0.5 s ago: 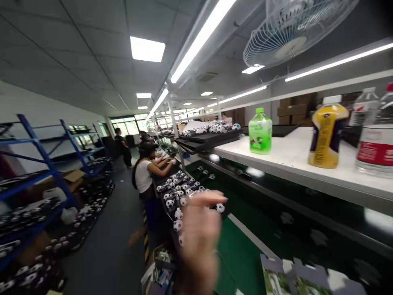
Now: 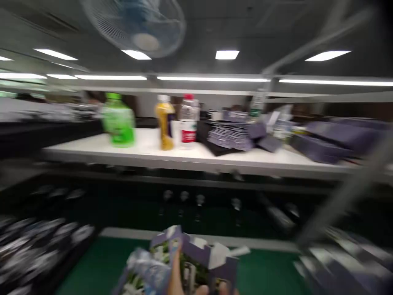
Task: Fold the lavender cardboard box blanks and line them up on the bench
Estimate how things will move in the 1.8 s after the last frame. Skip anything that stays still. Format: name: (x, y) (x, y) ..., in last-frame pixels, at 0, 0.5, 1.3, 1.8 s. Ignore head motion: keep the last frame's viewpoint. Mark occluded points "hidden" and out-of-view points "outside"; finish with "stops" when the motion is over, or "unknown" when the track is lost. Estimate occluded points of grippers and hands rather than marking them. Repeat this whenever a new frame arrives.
lavender cardboard box: hidden (274, 293) outside outside

